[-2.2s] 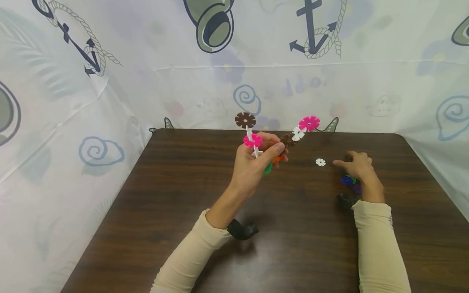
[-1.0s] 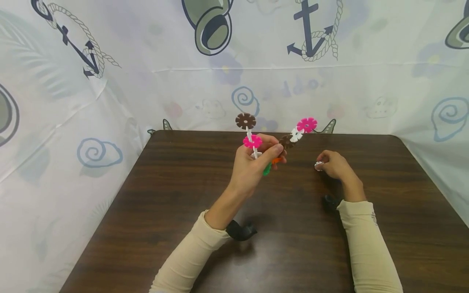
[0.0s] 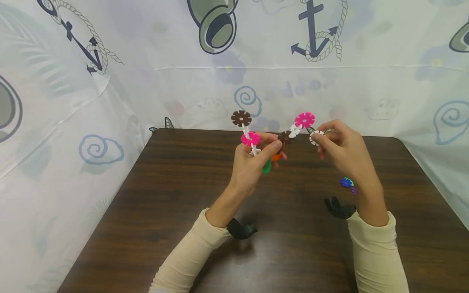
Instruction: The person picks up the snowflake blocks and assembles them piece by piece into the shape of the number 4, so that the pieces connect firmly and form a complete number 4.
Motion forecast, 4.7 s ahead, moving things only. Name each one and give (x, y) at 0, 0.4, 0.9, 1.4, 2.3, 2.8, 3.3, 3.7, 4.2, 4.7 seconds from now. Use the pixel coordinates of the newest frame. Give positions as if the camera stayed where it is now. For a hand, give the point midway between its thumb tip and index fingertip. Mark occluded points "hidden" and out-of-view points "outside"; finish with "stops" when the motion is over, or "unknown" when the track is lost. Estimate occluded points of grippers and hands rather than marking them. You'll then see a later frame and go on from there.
white snowflake block: (317, 138) (320, 134) (305, 142) (299, 146) (297, 145) (295, 142) stops
blue snowflake block: (346, 183) (346, 183) (346, 183) (346, 183) (346, 183) (346, 183) (346, 183) (346, 183) (342, 181) (335, 178)
right hand: (307, 135) (313, 133) (301, 140) (295, 145) (293, 139) (356, 126) (349, 163) (340, 180) (335, 178) (329, 176)

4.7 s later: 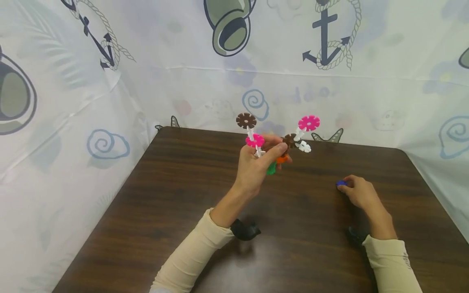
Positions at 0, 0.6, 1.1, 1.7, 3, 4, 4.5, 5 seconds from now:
multicolored snowflake block assembly: (282, 156) (282, 156) (282, 156) (282, 157) (285, 160) (286, 139) (288, 138) (290, 133)
blue snowflake block: (341, 185) (330, 170) (330, 147) (327, 148) (319, 152) (306, 155) (309, 154) (312, 153)
left hand: (278, 145) (279, 146) (279, 146) (279, 145) (281, 148) (290, 125) (294, 126) (247, 115)
right hand: (334, 182) (322, 167) (324, 144) (323, 148) (312, 152) (295, 160) (295, 158) (299, 158)

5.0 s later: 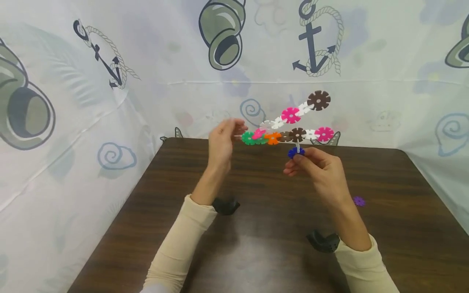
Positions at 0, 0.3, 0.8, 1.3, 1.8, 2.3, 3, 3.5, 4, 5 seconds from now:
multicolored snowflake block assembly: (277, 136) (274, 135) (258, 142) (256, 154) (254, 157) (256, 157) (257, 159) stops
white snowflake block: (298, 146) (293, 146) (275, 152) (271, 163) (270, 165) (272, 166) (273, 168) (273, 168) (274, 169) (275, 171)
blue snowflake block: (296, 153) (292, 153) (275, 159) (270, 169) (268, 171) (270, 172) (271, 173) stops
light green snowflake block: (331, 190) (331, 190) (331, 190) (331, 190) (331, 190) (330, 191) (310, 176) (306, 160) (309, 153) (269, 153)
left hand: (239, 122) (269, 148) (265, 147) (261, 158) (258, 161) (260, 161) (262, 162) (261, 162) (265, 163) (265, 162)
right hand: (287, 159) (282, 159) (266, 164) (285, 168) (341, 179) (327, 191) (309, 176) (306, 159) (312, 151) (276, 150)

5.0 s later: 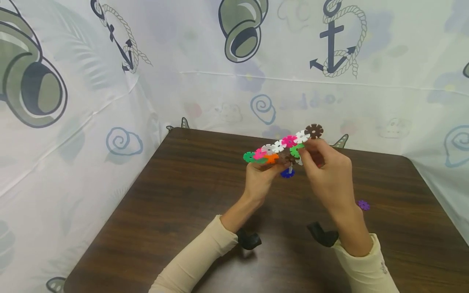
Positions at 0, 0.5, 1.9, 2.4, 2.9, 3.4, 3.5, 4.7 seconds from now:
multicolored snowflake block assembly: (276, 156) (275, 157) (272, 156) (272, 159) (272, 157) (270, 153) (270, 153) (267, 149)
white snowflake block: (290, 168) (289, 168) (285, 168) (286, 170) (285, 167) (284, 164) (284, 163) (281, 160)
blue snowflake block: (287, 173) (286, 173) (282, 173) (283, 175) (283, 172) (282, 169) (282, 169) (279, 166)
light green snowflake block: (296, 151) (295, 149) (291, 148) (292, 151) (290, 149) (289, 148) (289, 147) (285, 143)
left hand: (280, 159) (279, 160) (275, 158) (276, 159) (276, 157) (275, 156) (276, 156) (272, 152)
right hand: (296, 148) (292, 152) (285, 152) (286, 155) (282, 151) (320, 156) (334, 160) (363, 206)

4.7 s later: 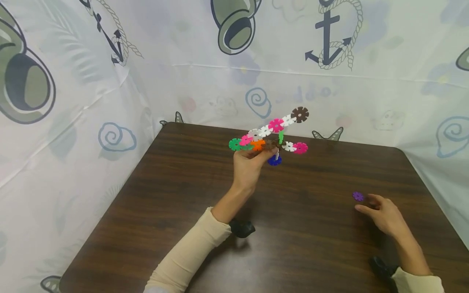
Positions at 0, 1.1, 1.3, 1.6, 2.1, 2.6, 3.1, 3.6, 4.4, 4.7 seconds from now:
multicolored snowflake block assembly: (262, 143) (265, 145) (266, 146) (269, 148) (272, 150) (274, 151) (274, 152) (274, 152) (275, 154) (272, 155)
white snowflake block: (277, 155) (280, 158) (280, 159) (282, 161) (284, 164) (287, 166) (287, 167) (289, 168) (289, 169) (286, 171)
blue snowflake block: (275, 160) (277, 164) (278, 165) (280, 167) (281, 170) (284, 172) (284, 172) (285, 174) (286, 175) (283, 179)
light green snowflake block: (281, 138) (284, 140) (285, 141) (288, 143) (292, 147) (295, 148) (294, 150) (296, 151) (295, 151) (290, 153)
purple snowflake block: (358, 196) (331, 192) (328, 181) (321, 165) (308, 146) (294, 145) (290, 147) (291, 147) (296, 144) (291, 146)
left hand: (267, 147) (270, 149) (271, 150) (273, 152) (277, 156) (280, 157) (279, 158) (280, 159) (281, 159) (277, 162)
right hand: (357, 199) (327, 189) (324, 179) (318, 161) (312, 141) (301, 138) (295, 141) (300, 136) (303, 129) (299, 128)

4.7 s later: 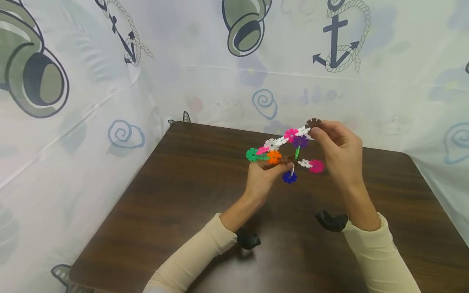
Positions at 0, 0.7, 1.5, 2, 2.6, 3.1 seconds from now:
multicolored snowflake block assembly: (278, 155) (273, 167) (273, 173) (271, 175) (270, 178) (268, 184)
white snowflake block: (292, 170) (286, 180) (285, 188) (283, 189) (281, 193) (279, 196)
blue snowflake block: (289, 177) (284, 188) (283, 196) (281, 197) (279, 201) (277, 204)
light green snowflake block: (297, 152) (289, 162) (288, 170) (285, 172) (283, 176) (280, 182)
purple snowflake block: (300, 142) (292, 151) (290, 160) (287, 163) (285, 168) (282, 175)
left hand: (284, 161) (278, 173) (277, 181) (276, 183) (274, 186) (271, 192)
right hand: (306, 129) (296, 138) (293, 148) (289, 152) (286, 159) (282, 168)

